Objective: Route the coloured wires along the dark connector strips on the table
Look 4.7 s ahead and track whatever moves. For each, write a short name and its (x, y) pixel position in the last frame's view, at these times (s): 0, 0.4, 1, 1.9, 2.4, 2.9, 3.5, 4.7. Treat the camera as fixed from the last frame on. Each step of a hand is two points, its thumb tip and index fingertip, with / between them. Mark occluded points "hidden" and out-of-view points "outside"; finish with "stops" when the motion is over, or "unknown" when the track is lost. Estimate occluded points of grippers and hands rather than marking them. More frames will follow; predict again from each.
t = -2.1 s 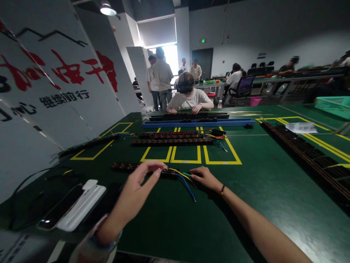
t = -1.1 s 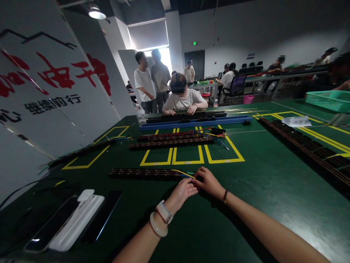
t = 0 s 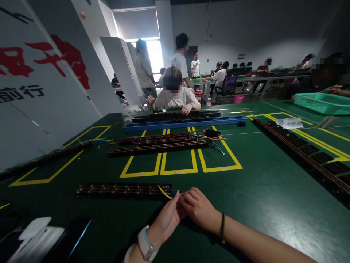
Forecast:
short dark connector strip with coloured wires: (126, 191) (126, 186) (126, 187) (119, 195) (121, 195) (119, 191) (119, 188) (121, 187)
left hand: (182, 194)/(185, 197) (180, 194)/(184, 195) (182, 196)/(187, 196) (181, 192)/(185, 199) (182, 192)/(188, 200) (184, 185)/(189, 190) (183, 187)/(188, 188) (182, 196)/(183, 203)
right hand: (183, 208)/(179, 203) (185, 213)/(179, 201) (187, 211)/(181, 205) (189, 191)/(187, 190) (185, 175)/(185, 175) (195, 206)/(198, 197) (196, 186)/(197, 188) (187, 177)/(186, 174)

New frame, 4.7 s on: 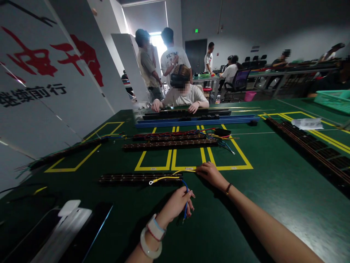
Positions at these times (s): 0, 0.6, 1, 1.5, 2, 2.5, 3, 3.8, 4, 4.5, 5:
left hand: (193, 190)/(193, 196) (177, 196)/(175, 200) (171, 185)/(168, 180) (206, 193)/(207, 188) (189, 202)/(187, 195) (191, 185)/(197, 186) (191, 182)/(193, 187) (190, 181)/(195, 186) (191, 182)/(198, 184) (190, 183)/(199, 183) (189, 182)/(199, 180)
right hand: (197, 173)/(196, 171) (198, 173)/(196, 171) (200, 170)/(198, 170) (198, 175)/(195, 172) (195, 182)/(194, 182) (194, 192)/(193, 193) (194, 193)/(192, 190) (195, 192)/(190, 189) (194, 196)/(190, 193) (196, 190)/(197, 191) (192, 195)/(196, 202)

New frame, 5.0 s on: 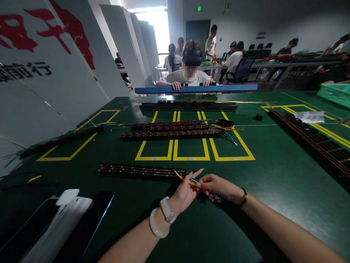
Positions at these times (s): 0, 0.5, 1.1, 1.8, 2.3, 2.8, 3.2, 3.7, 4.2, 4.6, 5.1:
left hand: (193, 172)/(203, 170) (195, 174)/(203, 176) (194, 173)/(202, 174) (194, 171)/(203, 176) (197, 176)/(202, 179) (196, 174)/(200, 181) (196, 172)/(201, 182) (194, 172)/(199, 184) (195, 172)/(200, 184) (196, 173)/(201, 181) (200, 181)/(203, 185)
right hand: (196, 185)/(200, 192) (199, 181)/(194, 181) (199, 190)/(197, 188) (204, 187)/(196, 178) (209, 193)/(200, 191) (209, 198)/(200, 193) (207, 166)/(203, 164) (194, 157)/(192, 155) (212, 181)/(212, 178) (211, 191)/(212, 194) (191, 163)/(187, 160)

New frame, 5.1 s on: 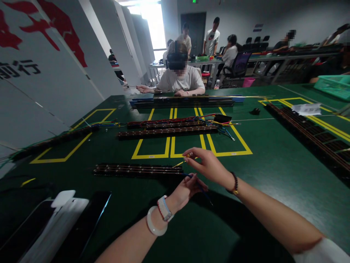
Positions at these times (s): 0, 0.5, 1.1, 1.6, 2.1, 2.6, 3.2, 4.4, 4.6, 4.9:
short dark connector strip with coloured wires: (139, 171) (139, 170) (140, 171) (141, 172) (140, 172) (141, 174) (143, 174) (141, 173) (143, 173) (146, 167)
left hand: (197, 177)/(201, 181) (195, 176)/(201, 176) (198, 174)/(199, 181) (189, 188)/(181, 190) (177, 183)/(171, 178) (190, 187)/(184, 186) (195, 185)/(196, 169) (166, 181)/(164, 164) (156, 181)/(156, 163) (154, 174)/(154, 160)
right hand: (187, 160)/(184, 157) (155, 172)/(153, 165) (199, 163)/(196, 157) (200, 163)/(197, 159) (201, 163)/(198, 160) (202, 162)/(200, 159) (202, 161)/(200, 160) (186, 183)/(181, 164) (191, 181)/(183, 163) (194, 166)/(191, 162)

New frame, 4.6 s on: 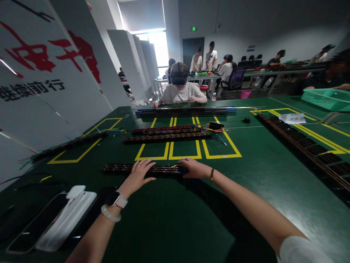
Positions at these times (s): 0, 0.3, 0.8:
short dark connector strip with coloured wires: (144, 170) (147, 166) (158, 147)
left hand: (155, 178)/(155, 163) (153, 172)/(154, 160) (165, 152)/(165, 143)
right hand: (185, 178)/(178, 163) (188, 166)/(185, 162) (200, 150)/(198, 143)

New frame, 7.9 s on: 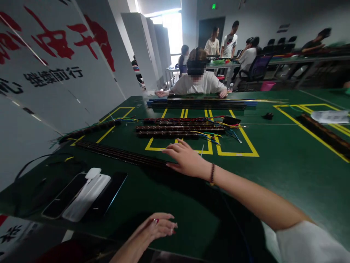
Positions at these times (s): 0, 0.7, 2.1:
long dark connector strip with coloured wires: (137, 159) (144, 159) (141, 151)
right hand: (168, 165)/(164, 154) (221, 191)/(226, 191) (210, 177)/(208, 174)

